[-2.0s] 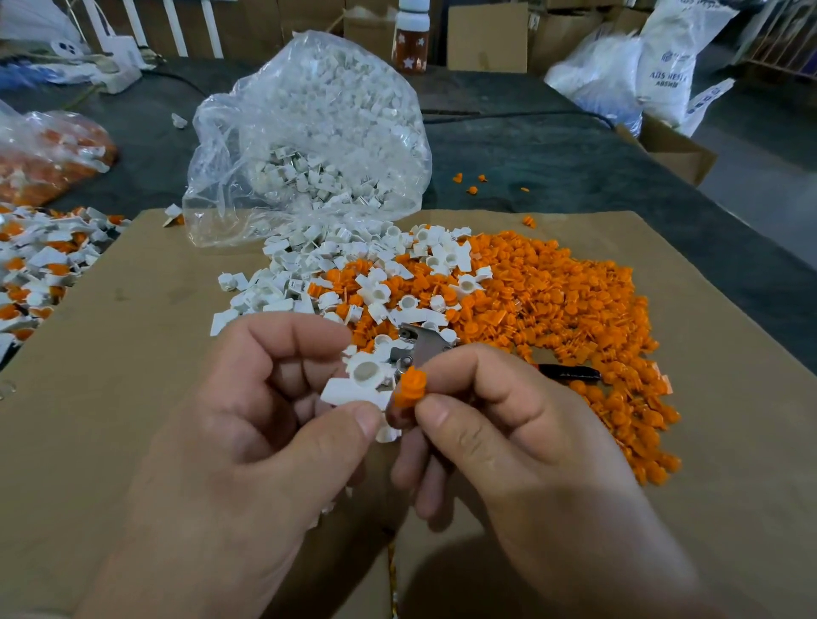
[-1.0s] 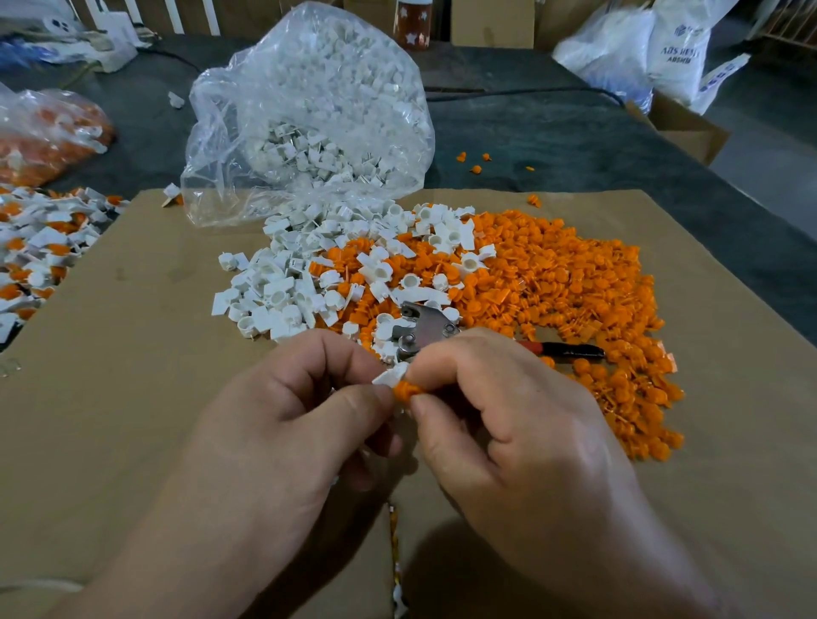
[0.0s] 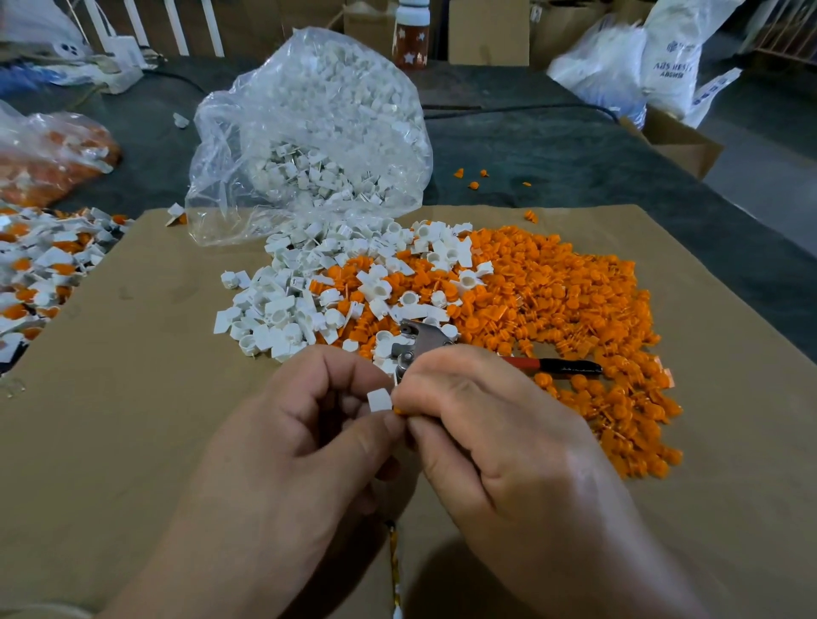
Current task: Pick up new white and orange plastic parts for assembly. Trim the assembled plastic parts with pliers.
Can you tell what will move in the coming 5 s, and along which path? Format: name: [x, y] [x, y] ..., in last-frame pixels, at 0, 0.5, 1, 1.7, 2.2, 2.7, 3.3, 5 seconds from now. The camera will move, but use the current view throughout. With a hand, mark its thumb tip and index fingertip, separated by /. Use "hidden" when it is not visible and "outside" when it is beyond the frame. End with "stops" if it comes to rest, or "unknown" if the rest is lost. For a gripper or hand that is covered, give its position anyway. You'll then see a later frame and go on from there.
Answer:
red-handled pliers with cloth wrap: [466, 355] [473, 381] [487, 360] [460, 380] [462, 381] [456, 387] [456, 402] [474, 356]
white plastic part with tab: [380, 401] [341, 369] [343, 364] [320, 344] [326, 345] [334, 355] [341, 356] [427, 451]
orange plastic cap: [398, 411] [360, 373] [360, 369] [339, 352] [342, 354] [349, 367] [354, 370] hidden
left hand: [403, 439]/[399, 406] [358, 403]/[356, 369] [353, 398]/[352, 362] [339, 361]/[336, 355] [330, 373]/[330, 347] [342, 373]/[344, 357] [330, 363]/[332, 339] unknown
right hand: [412, 408]/[391, 393] [459, 410]/[471, 322] [491, 380]/[487, 345] [464, 417]/[453, 354] [467, 428]/[450, 357] [470, 431]/[449, 365] [468, 434]/[492, 433] [420, 435]/[441, 466]

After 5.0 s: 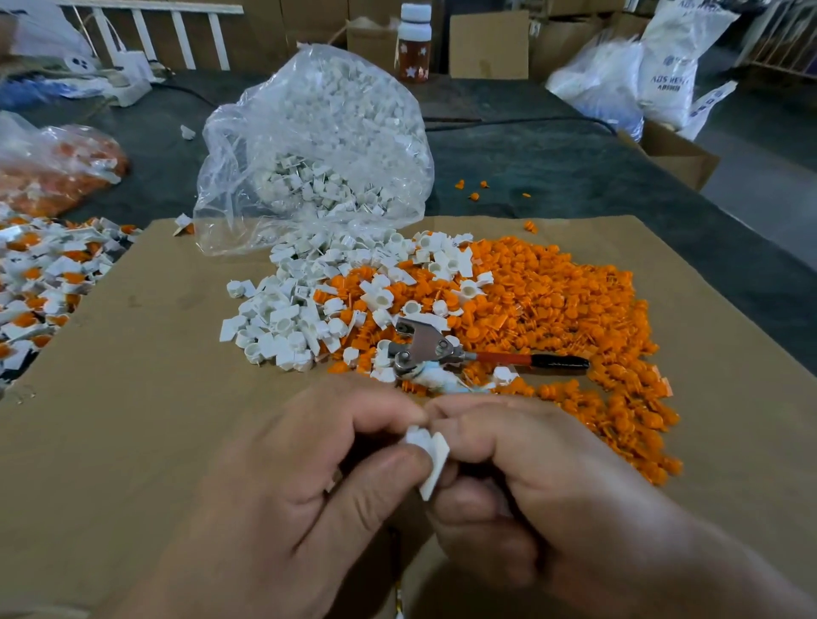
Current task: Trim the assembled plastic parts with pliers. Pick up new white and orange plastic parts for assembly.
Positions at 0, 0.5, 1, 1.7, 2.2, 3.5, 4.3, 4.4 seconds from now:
white plastic part with tab: [384, 432] [384, 432] [384, 432] [408, 448] [392, 416] [382, 410] [373, 389] [371, 387]
orange plastic cap: hidden hidden hidden hidden hidden [431, 419] [417, 414] [416, 412]
right hand: [422, 442]/[442, 471] [413, 414]/[418, 454] [391, 465]/[390, 448] [378, 451]/[395, 431] [395, 447]/[390, 444] [410, 421]/[403, 407] [418, 424]/[395, 410] [417, 429]/[408, 401]

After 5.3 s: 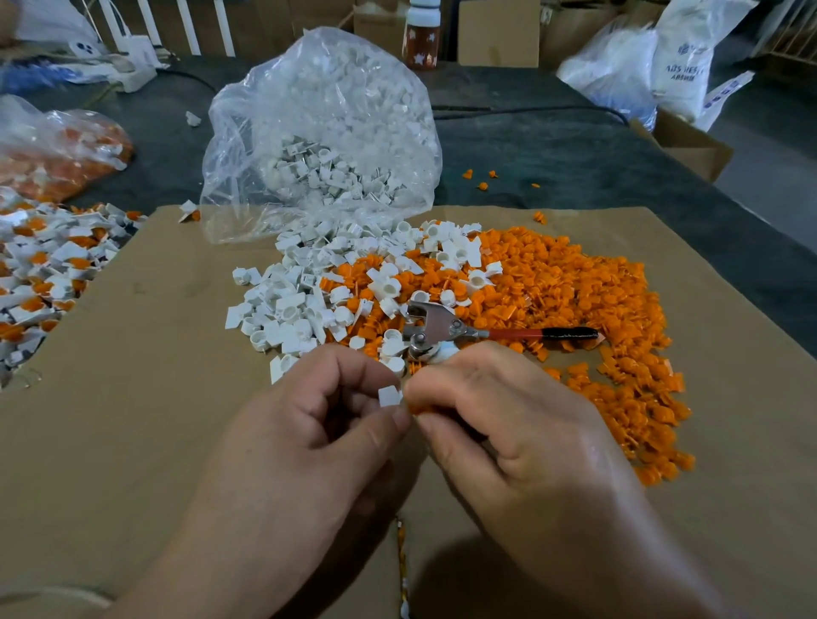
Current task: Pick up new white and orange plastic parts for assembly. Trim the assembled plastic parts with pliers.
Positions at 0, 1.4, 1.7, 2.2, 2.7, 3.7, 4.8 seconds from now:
red-handled pliers with cloth wrap: [485, 341] [485, 341] [485, 341] [485, 341] [492, 358] [464, 385] [464, 405]
white plastic part with tab: [391, 397] [401, 414] [406, 423] [346, 359] [342, 353] [335, 345] [345, 350]
orange plastic cap: hidden [419, 432] [425, 446] [361, 367] [356, 361] [351, 355] [358, 367]
left hand: [405, 420]/[400, 383] [419, 454]/[418, 421] [425, 463]/[423, 433] [363, 402]/[361, 368] [366, 402]/[357, 365] [362, 378]/[351, 350] [344, 363]/[341, 358]
right hand: [413, 416]/[396, 390] [415, 418]/[404, 407] [417, 425]/[406, 399] [464, 392]/[482, 300] [492, 391]/[487, 325] [475, 424]/[459, 354] [468, 431]/[494, 430]

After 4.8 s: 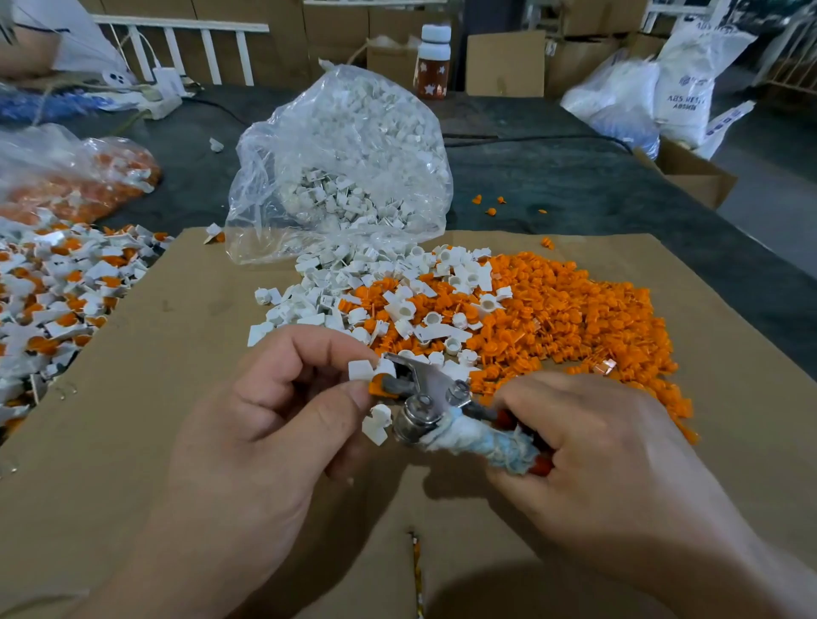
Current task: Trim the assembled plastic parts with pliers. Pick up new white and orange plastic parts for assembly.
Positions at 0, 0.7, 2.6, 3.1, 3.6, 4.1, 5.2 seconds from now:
red-handled pliers with cloth wrap: [480, 424] [484, 410] [510, 406] stops
white plastic part with tab: [368, 370] [406, 416] hidden hidden hidden hidden hidden
orange plastic cap: [379, 385] [419, 424] hidden hidden hidden hidden hidden
white plastic part with tab: hidden hidden hidden [309, 403] [324, 407] [344, 417] [385, 398]
left hand: [367, 382]/[363, 377] [407, 426]/[415, 414] [333, 355]/[310, 329] [325, 416]/[323, 396] [318, 422]/[336, 398] [359, 446]/[341, 406] [389, 434]/[371, 417]
right hand: [483, 449]/[506, 449] [442, 436]/[457, 398] [413, 470]/[436, 457] [478, 406]/[475, 391] [557, 371]/[575, 341] [564, 381]/[557, 371] [551, 394]/[501, 334]

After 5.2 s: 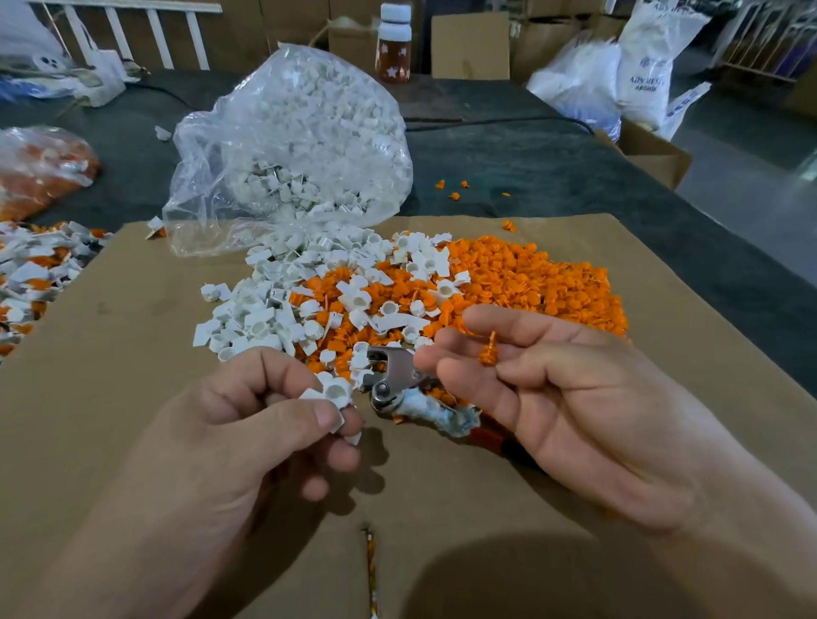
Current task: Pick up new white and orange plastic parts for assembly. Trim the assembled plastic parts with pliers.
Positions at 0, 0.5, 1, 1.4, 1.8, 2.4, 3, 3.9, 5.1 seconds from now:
red-handled pliers with cloth wrap: [453, 402] [453, 402] [453, 402] [453, 402] [453, 402] [453, 402] [453, 402] [453, 402] [449, 355]
white plastic part with tab: [328, 394] [333, 398] [342, 405] [346, 413] [353, 422] [354, 425] [355, 419] [366, 432] [298, 367]
orange plastic cap: [490, 351] [474, 348] [445, 365] [382, 415] [373, 429] [373, 431] [372, 434] [387, 445] [315, 373]
left hand: [331, 432]/[316, 414] [340, 426]/[325, 413] [351, 433]/[339, 420] [388, 446]/[352, 423] [381, 428]/[368, 415] [385, 477]/[368, 435] [378, 470]/[372, 432] [388, 475]/[386, 431] [315, 413]/[308, 385]
right hand: [499, 380]/[449, 321] [484, 337]/[447, 330] [461, 349]/[438, 346] [393, 426]/[384, 420] [379, 433]/[363, 423] [379, 430]/[367, 416] [377, 434]/[354, 422] [383, 415]/[370, 417] [469, 407]/[459, 320]

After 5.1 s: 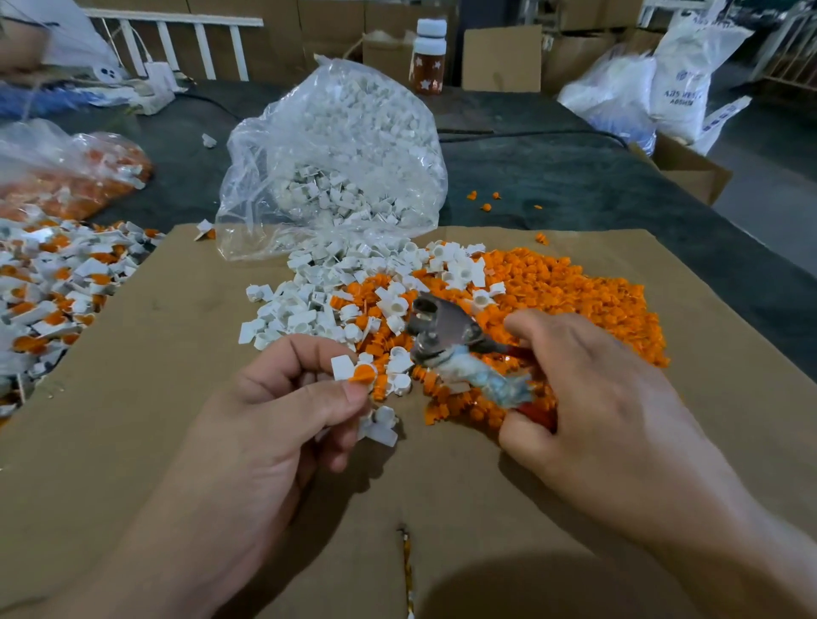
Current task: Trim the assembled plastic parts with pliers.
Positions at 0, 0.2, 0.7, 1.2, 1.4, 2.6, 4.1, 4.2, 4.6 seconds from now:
red-handled pliers with cloth wrap: [492, 364] [480, 382] [478, 411] [473, 413] [474, 413] [489, 390] [496, 388] stops
white plastic part with tab: [349, 368] [349, 366] [354, 370] [360, 375] [362, 375] [376, 398] [419, 428] stops
orange plastic cap: [364, 374] [363, 372] [365, 382] [373, 387] [374, 387] [388, 409] hidden hidden hidden
left hand: [365, 412]/[355, 385] [363, 407]/[354, 382] [371, 413]/[359, 378] [367, 416]/[365, 384] [361, 412]/[367, 380] [373, 433]/[380, 415] [442, 456]/[430, 439] unknown
right hand: [508, 416]/[499, 330] [512, 430]/[480, 358] [511, 453]/[462, 379] [504, 456]/[458, 381] [504, 453]/[456, 383] [466, 424]/[493, 370] [422, 437]/[417, 440] [435, 422]/[436, 447] [430, 417]/[438, 440]

